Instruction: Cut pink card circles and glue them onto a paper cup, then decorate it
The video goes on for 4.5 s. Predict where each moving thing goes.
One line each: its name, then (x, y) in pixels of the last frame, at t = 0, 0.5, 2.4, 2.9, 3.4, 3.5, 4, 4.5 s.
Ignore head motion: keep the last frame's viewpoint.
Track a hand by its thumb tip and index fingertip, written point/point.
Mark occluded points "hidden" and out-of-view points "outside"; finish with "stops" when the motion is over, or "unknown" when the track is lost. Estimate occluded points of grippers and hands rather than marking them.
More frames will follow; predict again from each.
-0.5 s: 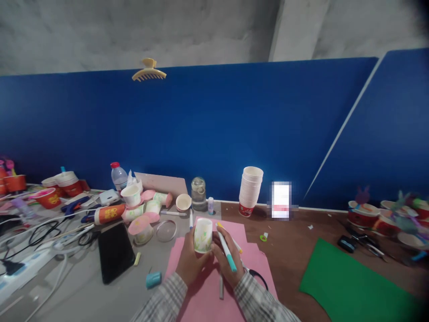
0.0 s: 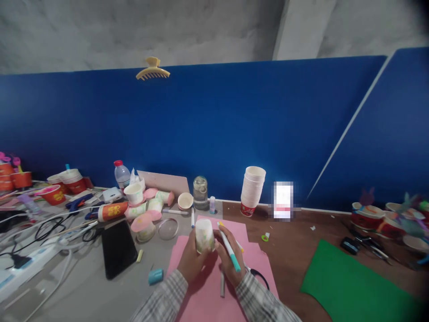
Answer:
small white paper cup with green pattern: (204, 235) hidden (183, 223) (182, 219) (179, 215) stops
white marker with teal cap: (230, 251) (229, 255) (243, 234) (240, 236) (230, 239) (225, 245) (232, 237) (231, 244)
pink card sheet: (210, 289) (210, 289) (210, 289) (210, 289) (210, 289) (210, 289) (211, 277) (211, 278)
right hand: (216, 245)/(219, 227) (216, 246)/(220, 227) (233, 227)/(231, 218) (231, 229)/(229, 220) (221, 240)/(220, 223) (218, 248)/(217, 228) (225, 241)/(225, 223) (232, 249)/(224, 232)

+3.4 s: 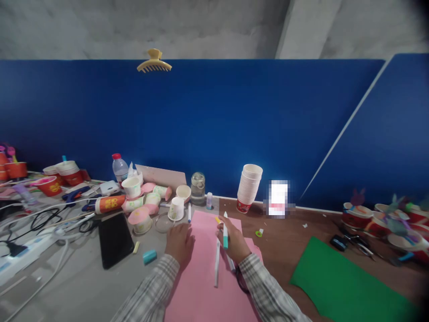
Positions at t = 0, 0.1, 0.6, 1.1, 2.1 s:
white marker with yellow cap: (219, 223) (219, 223) (219, 223) (219, 223) (211, 231)
right hand: (217, 233)/(217, 218) (213, 241)/(213, 222) (221, 234)/(221, 218) (227, 242)/(220, 226) (219, 245)/(216, 231)

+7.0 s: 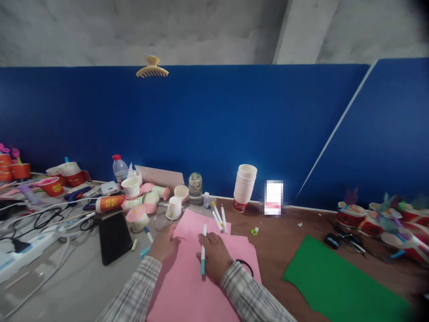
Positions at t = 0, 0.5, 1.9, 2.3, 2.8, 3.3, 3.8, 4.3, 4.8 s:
white marker with teal cap: (203, 251) (216, 248) (232, 234) (215, 241) (210, 240) (216, 241) (215, 240) (228, 231) (218, 239)
right hand: (198, 255)/(196, 238) (211, 254)/(204, 234) (236, 233)/(226, 221) (219, 234)/(211, 223) (207, 247)/(203, 245) (204, 241)/(207, 244) (204, 239)/(206, 238) (220, 225)/(219, 228) (220, 226)/(212, 238)

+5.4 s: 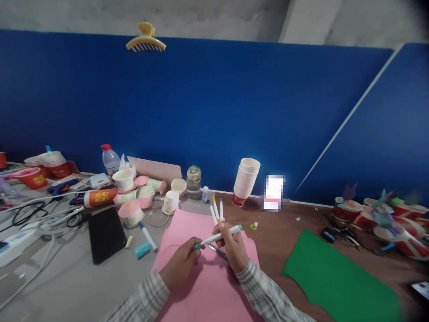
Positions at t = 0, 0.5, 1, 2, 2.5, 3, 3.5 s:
white marker with teal cap: (219, 236) (214, 241) (215, 247) (218, 225) (225, 226) (234, 228) (234, 228)
pink card sheet: (202, 274) (202, 274) (202, 274) (202, 274) (202, 274) (202, 274) (196, 281)
left hand: (200, 251)/(203, 250) (200, 252)/(203, 239) (202, 262)/(205, 247) (190, 239)/(193, 235) (160, 231)/(166, 228) (175, 230)/(177, 226) (172, 228)/(173, 217)
right hand: (220, 222)/(214, 237) (211, 231)/(206, 245) (211, 238)/(206, 253) (210, 235)/(218, 212) (208, 234)/(213, 215) (222, 225)/(220, 220) (214, 233)/(211, 228)

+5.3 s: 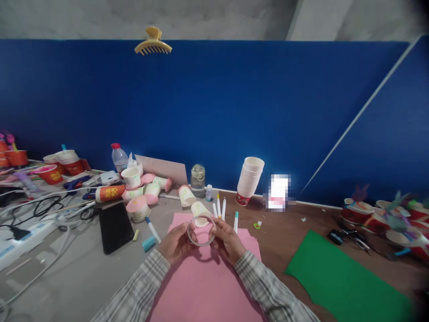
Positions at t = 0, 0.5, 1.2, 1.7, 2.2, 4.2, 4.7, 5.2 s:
thin tape ring: (202, 231) (199, 233) (199, 233) (200, 233) (198, 235) (220, 230) (206, 297) (229, 263)
right hand: (212, 227)/(208, 219) (207, 239)/(206, 219) (209, 236)/(207, 214) (206, 240)/(204, 217) (206, 237)/(202, 217) (235, 226)/(228, 224) (224, 277)/(218, 279) (243, 257)/(238, 256)

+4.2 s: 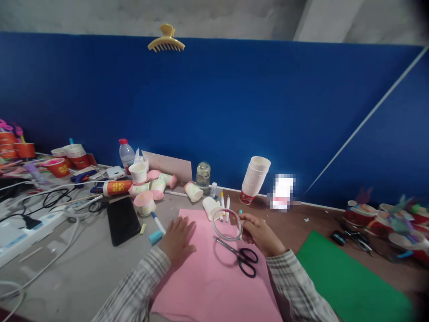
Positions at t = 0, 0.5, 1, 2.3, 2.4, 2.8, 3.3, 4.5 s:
thin tape ring: (227, 225) (214, 288) (235, 258) (224, 267) stops
left hand: (195, 248)/(195, 223) (182, 227)/(188, 212) (183, 227)/(182, 209) (178, 230)/(188, 230) (178, 230)/(188, 229) (180, 229)/(189, 225) stops
right hand: (242, 223)/(235, 221) (229, 272)/(224, 273) (248, 253)/(243, 252) (238, 259)/(230, 260) (237, 261)/(229, 262) (230, 260)/(226, 250) (216, 295)/(211, 250) (224, 287)/(216, 251)

